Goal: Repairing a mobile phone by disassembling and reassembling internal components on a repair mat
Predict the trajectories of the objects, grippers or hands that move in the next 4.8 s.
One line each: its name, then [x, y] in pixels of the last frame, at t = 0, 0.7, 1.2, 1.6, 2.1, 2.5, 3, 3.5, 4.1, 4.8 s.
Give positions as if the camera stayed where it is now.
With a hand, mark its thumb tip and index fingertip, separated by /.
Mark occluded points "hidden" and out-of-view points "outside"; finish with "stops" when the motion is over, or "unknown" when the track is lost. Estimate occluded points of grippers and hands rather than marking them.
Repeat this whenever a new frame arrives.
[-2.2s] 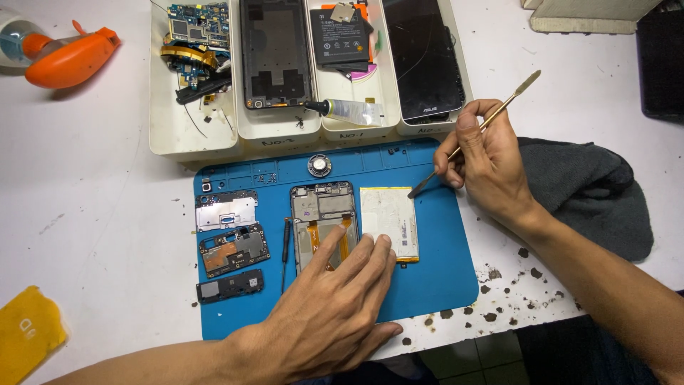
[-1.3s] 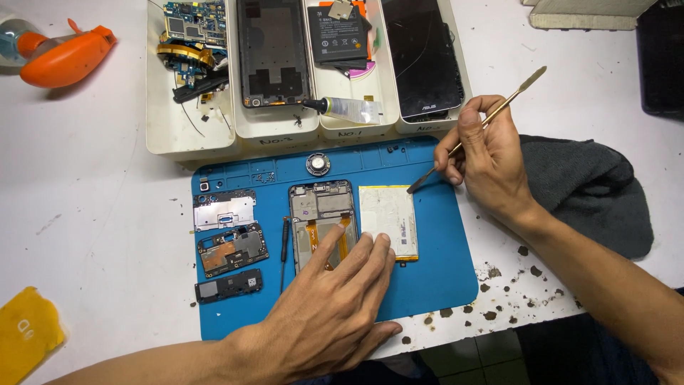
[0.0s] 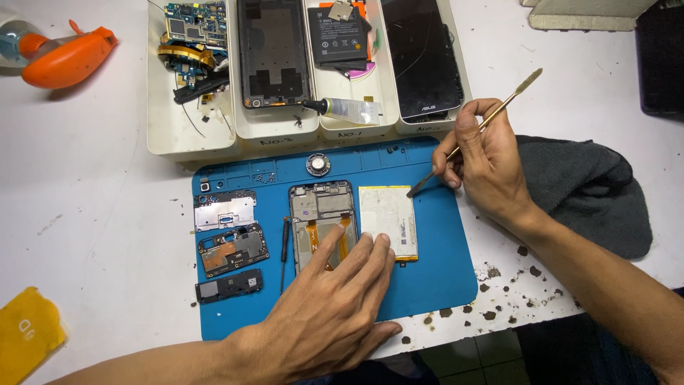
double-ended metal spatula tool: [474, 133] [474, 132] [474, 133] [473, 133] [478, 130] [474, 132] [473, 133] [469, 135] [467, 120] [453, 114]
right hand: [462, 115]/[459, 120] [462, 113]/[461, 121] [462, 114]/[459, 120] [462, 115]/[460, 122] [466, 110]/[465, 118] [463, 113]/[460, 121] [462, 114]/[458, 122] [455, 118]/[454, 125] [461, 102]/[449, 101] [447, 99]/[442, 92]

